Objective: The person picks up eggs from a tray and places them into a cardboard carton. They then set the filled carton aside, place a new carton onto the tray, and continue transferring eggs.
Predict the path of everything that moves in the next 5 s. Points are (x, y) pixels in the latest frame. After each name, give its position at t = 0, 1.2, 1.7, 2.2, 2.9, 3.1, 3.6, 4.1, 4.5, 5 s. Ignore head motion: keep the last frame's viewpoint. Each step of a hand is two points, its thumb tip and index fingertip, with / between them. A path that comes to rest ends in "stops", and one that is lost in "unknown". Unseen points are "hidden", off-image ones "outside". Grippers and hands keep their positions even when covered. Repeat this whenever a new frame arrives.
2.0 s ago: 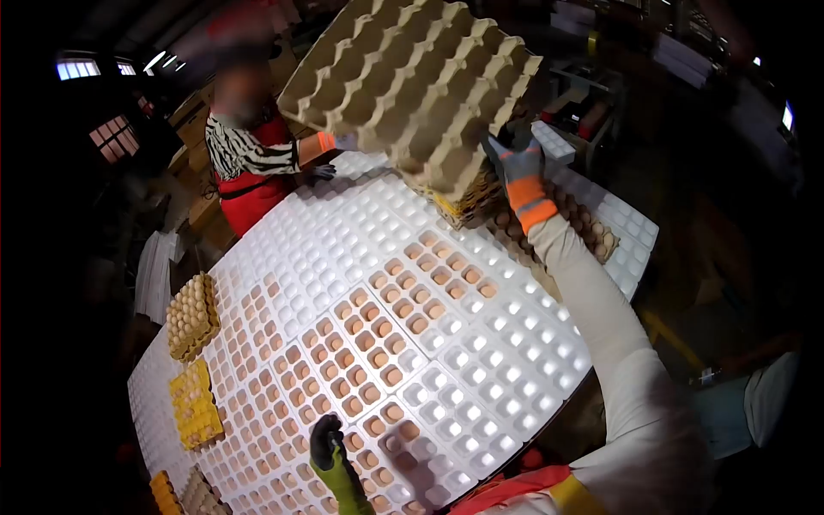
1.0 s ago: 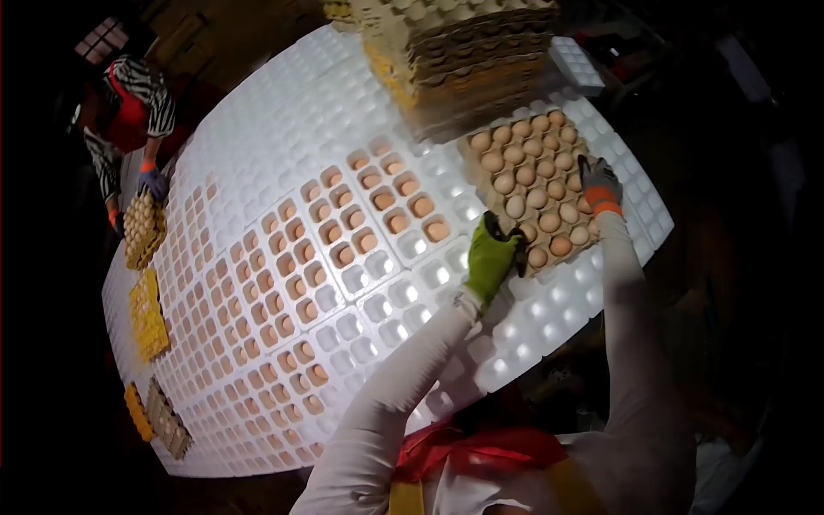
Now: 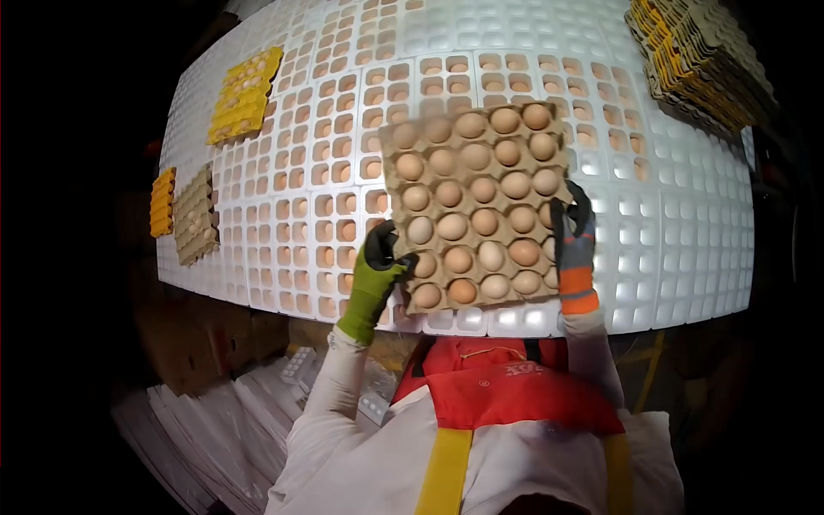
brown cardboard egg tray: (478, 206) (387, 177) stops
handful of brown eggs: hidden (424, 212) (404, 201) (445, 285) (472, 304) (463, 291) hidden hidden hidden hidden
handful of brown eggs: hidden (321, 231) (362, 239) (372, 203) (394, 276) (419, 320) hidden hidden hidden hidden
handful of brown eggs: hidden hidden hidden hidden hidden hidden hidden (348, 243) (342, 215) (344, 176)
handful of brown eggs: hidden hidden hidden hidden hidden hidden hidden (327, 247) (322, 243) (307, 229)
left hand: (414, 259)/(398, 221) (339, 242)/(342, 221) (359, 244)/(357, 221) (366, 221)/(376, 208) (395, 296)/(402, 277) (418, 322)/(428, 306) (473, 289)/(489, 265) (327, 256)/(323, 235) (320, 257)/(318, 236) (308, 238)/(307, 219)
right hand: (557, 205)/(569, 187) (423, 227)/(430, 193) (400, 220)/(406, 204) (451, 272)/(432, 273) (459, 302)/(465, 288) (471, 300)/(479, 285) (491, 303)/(497, 286) (346, 252)/(353, 232) (341, 228)/(341, 204) (347, 191)/(346, 179)

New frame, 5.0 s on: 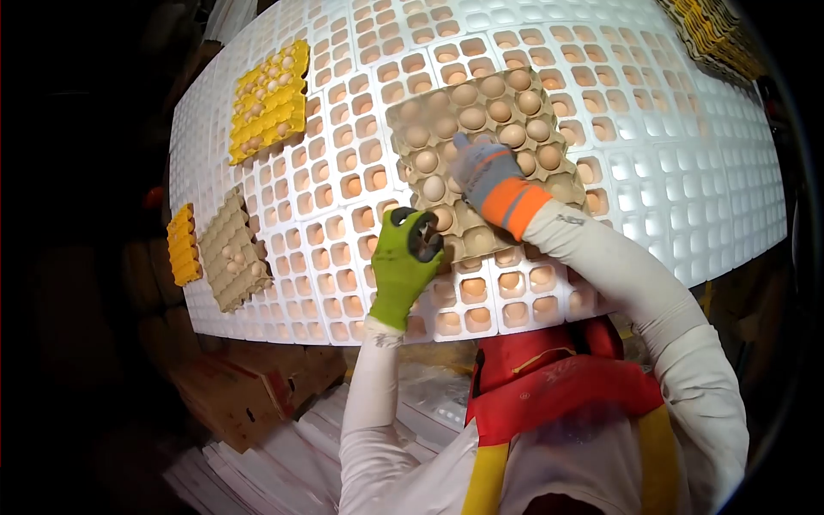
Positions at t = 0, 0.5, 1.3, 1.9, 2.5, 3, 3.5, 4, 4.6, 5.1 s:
handful of brown eggs: (458, 161) (556, 237) (667, 293) hidden hidden hidden hidden hidden hidden hidden
handful of brown eggs: (429, 232) (409, 213) (649, 258) hidden hidden hidden hidden hidden hidden hidden
handful of brown eggs: hidden hidden hidden hidden (563, 154) (580, 148) (579, 149) (652, 159) (652, 165) (656, 175)
handful of brown eggs: hidden hidden hidden hidden (503, 172) (488, 144) (516, 122) (518, 126) (620, 153) (651, 179)
left hand: (433, 243)/(426, 220) (412, 209)/(409, 183) (639, 270)/(652, 250) (663, 243)/(683, 217) (503, 187)/(497, 153) (482, 146)/(480, 128) (512, 136)/(515, 118) (520, 134)/(519, 107) (618, 161)/(613, 132) (656, 188)/(660, 163)
right hand: (467, 178)/(461, 165) (547, 256)/(536, 225) (661, 295)/(673, 278) (669, 254)/(674, 239) (565, 162)/(568, 135) (580, 152)/(575, 127) (585, 154)/(583, 135) (646, 159)/(653, 139) (661, 169)/(658, 155) (709, 182)/(702, 171)

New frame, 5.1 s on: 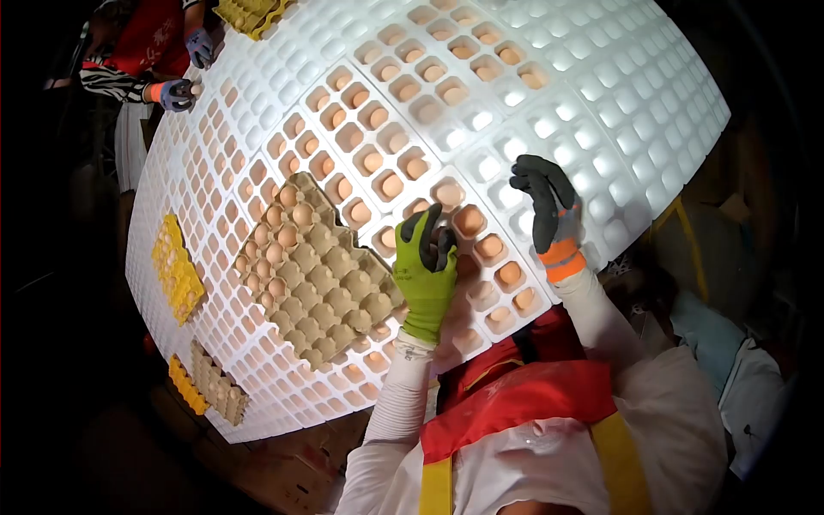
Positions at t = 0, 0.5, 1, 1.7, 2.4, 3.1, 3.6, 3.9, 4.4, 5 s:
handful of brown eggs: hidden hidden (272, 292) (266, 246) (449, 220) (529, 120) hidden hidden hidden hidden
handful of brown eggs: hidden hidden (260, 314) (228, 310) (223, 263) (470, 144) (534, 161) hidden hidden hidden
handful of brown eggs: hidden hidden hidden hidden hidden hidden hidden (286, 218) (288, 223) (266, 206)
handful of brown eggs: hidden hidden hidden hidden hidden hidden hidden (270, 238) (263, 256) (237, 265)
left hand: (450, 234)/(441, 206) (359, 279)/(332, 254) (266, 320)/(250, 309) (223, 309)/(221, 292) (228, 267)/(219, 257) (482, 152)/(471, 126) (542, 178)/(543, 148) (420, 220)/(410, 186) (273, 260)/(259, 245) (249, 261)/(241, 256)
right hand: (536, 175)/(521, 164) (472, 223)/(458, 208) (275, 300)/(265, 280) (264, 262)/(250, 240) (439, 216)/(438, 199) (520, 125)/(525, 98) (565, 83)/(559, 66) (518, 133)/(507, 116) (305, 222)/(293, 197) (265, 200)/(260, 188)

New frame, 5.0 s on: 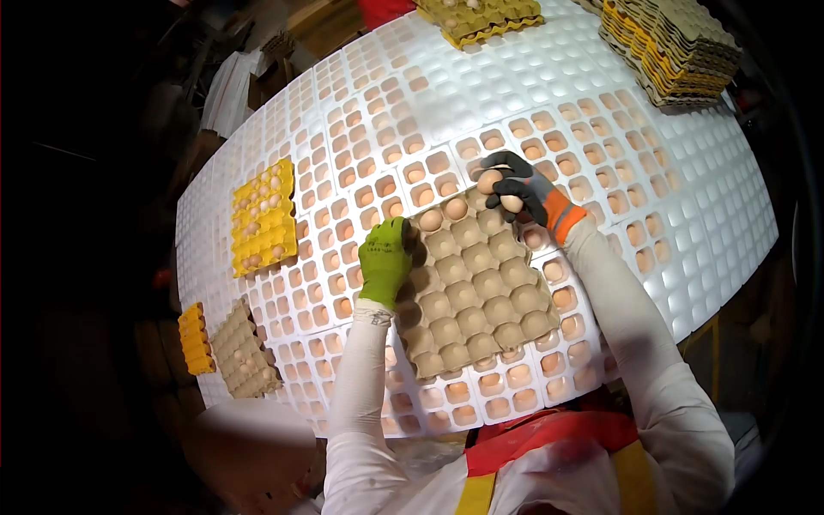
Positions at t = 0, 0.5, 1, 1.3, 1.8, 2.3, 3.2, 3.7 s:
brown cardboard egg tray: (471, 281) (471, 281) (471, 281) (471, 281) (471, 281) (471, 281) hidden (676, 8)
handful of brown eggs: (500, 189) (467, 205) (686, 293) (689, 290) (689, 299) hidden hidden hidden
handful of brown eggs: (407, 234) (428, 221) (466, 210) (678, 283) (694, 325) hidden hidden hidden
left hand: (412, 237)/(406, 229) (429, 228)/(424, 210) (474, 227)/(463, 211) (663, 290)/(667, 271) (680, 341)/(690, 317) (476, 320)/(446, 307) unknown
right hand: (492, 184)/(484, 172) (472, 221)/(471, 203) (677, 303)/(683, 285) (685, 301)/(686, 278) (703, 308)/(704, 293) (602, 293)/(604, 264) unknown

